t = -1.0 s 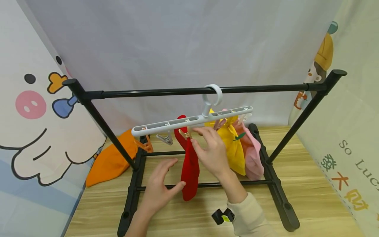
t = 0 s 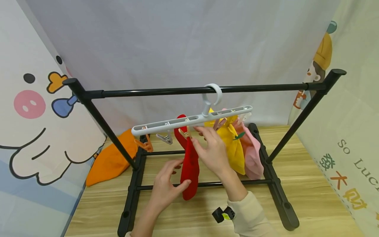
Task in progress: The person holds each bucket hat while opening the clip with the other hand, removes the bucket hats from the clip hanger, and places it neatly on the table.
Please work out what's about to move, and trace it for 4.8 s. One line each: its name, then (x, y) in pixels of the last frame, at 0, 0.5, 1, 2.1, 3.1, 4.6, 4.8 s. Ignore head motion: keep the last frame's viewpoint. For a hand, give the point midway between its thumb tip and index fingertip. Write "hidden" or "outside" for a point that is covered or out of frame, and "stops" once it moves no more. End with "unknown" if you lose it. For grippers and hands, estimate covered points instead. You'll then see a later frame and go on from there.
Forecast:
red bucket hat: (190, 165) (190, 164) (190, 165) (187, 169) (185, 169) (168, 167) (168, 167)
left hand: (186, 167) (186, 168) (186, 169) (183, 171) (181, 169) (164, 154) (163, 154)
right hand: (191, 133) (189, 133) (186, 133) (180, 131) (181, 133) (183, 131) (183, 130)

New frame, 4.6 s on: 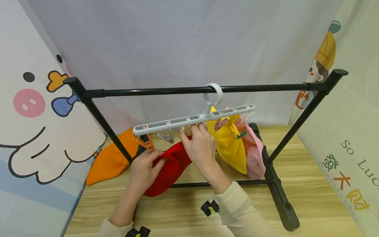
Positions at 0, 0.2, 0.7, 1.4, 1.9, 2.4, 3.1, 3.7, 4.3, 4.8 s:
red bucket hat: (169, 169) (169, 168) (168, 171) (167, 179) (165, 178) (160, 178) (153, 177) (143, 178) (131, 183) (119, 190)
left hand: (165, 154) (164, 155) (164, 156) (167, 159) (163, 160) (158, 161) (150, 162) (139, 164) (126, 167) (113, 174)

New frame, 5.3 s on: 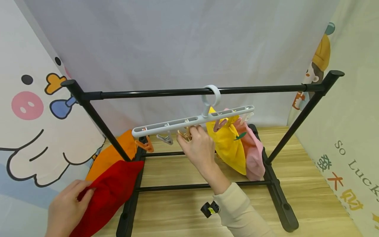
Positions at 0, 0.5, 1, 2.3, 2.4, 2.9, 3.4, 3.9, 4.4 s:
red bucket hat: (108, 196) (100, 198) (96, 199) (90, 187) (90, 186) (90, 183) (95, 189) (103, 193) (105, 193)
left hand: (97, 184) (87, 186) (83, 188) (84, 172) (84, 171) (83, 168) (86, 177) (97, 185) (102, 199)

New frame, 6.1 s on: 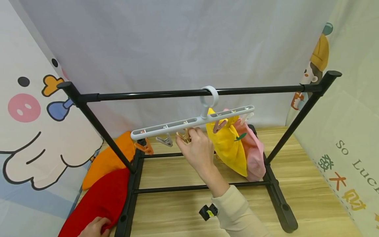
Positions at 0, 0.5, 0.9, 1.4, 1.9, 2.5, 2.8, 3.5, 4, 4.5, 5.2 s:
yellow bucket hat with green sprout: (229, 145) (229, 145) (229, 145) (229, 145) (229, 145) (229, 145) (229, 145) (229, 145) (229, 145) (229, 145) (220, 143)
white clip hanger: (195, 122) (193, 121) (191, 122) (190, 122) (188, 122) (186, 122) stops
left hand: (113, 222) (115, 222) (115, 222) (115, 216) (118, 206) (130, 194) (137, 189) (153, 178) (163, 171) (172, 161) (183, 154)
right hand: (181, 137) (180, 136) (179, 135) (178, 135) (177, 136) (175, 137) (178, 138) (193, 142) (202, 147) (212, 150) (224, 150)

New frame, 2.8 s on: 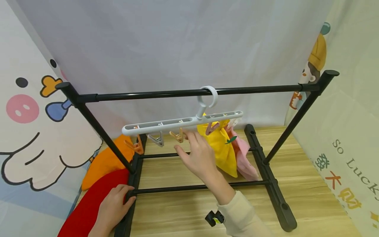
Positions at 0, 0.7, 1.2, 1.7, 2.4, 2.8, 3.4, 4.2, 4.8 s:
left hand: (136, 189) (152, 178) (163, 171) (171, 161) (182, 154) (190, 151) (203, 148) (215, 144) (216, 136)
right hand: (177, 138) (192, 143) (201, 147) (211, 150) (223, 150) (224, 150) (222, 147) (222, 147) (224, 150)

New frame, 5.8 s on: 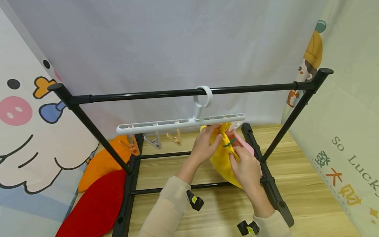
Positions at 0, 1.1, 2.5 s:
left hand: (218, 129) (223, 122) unknown

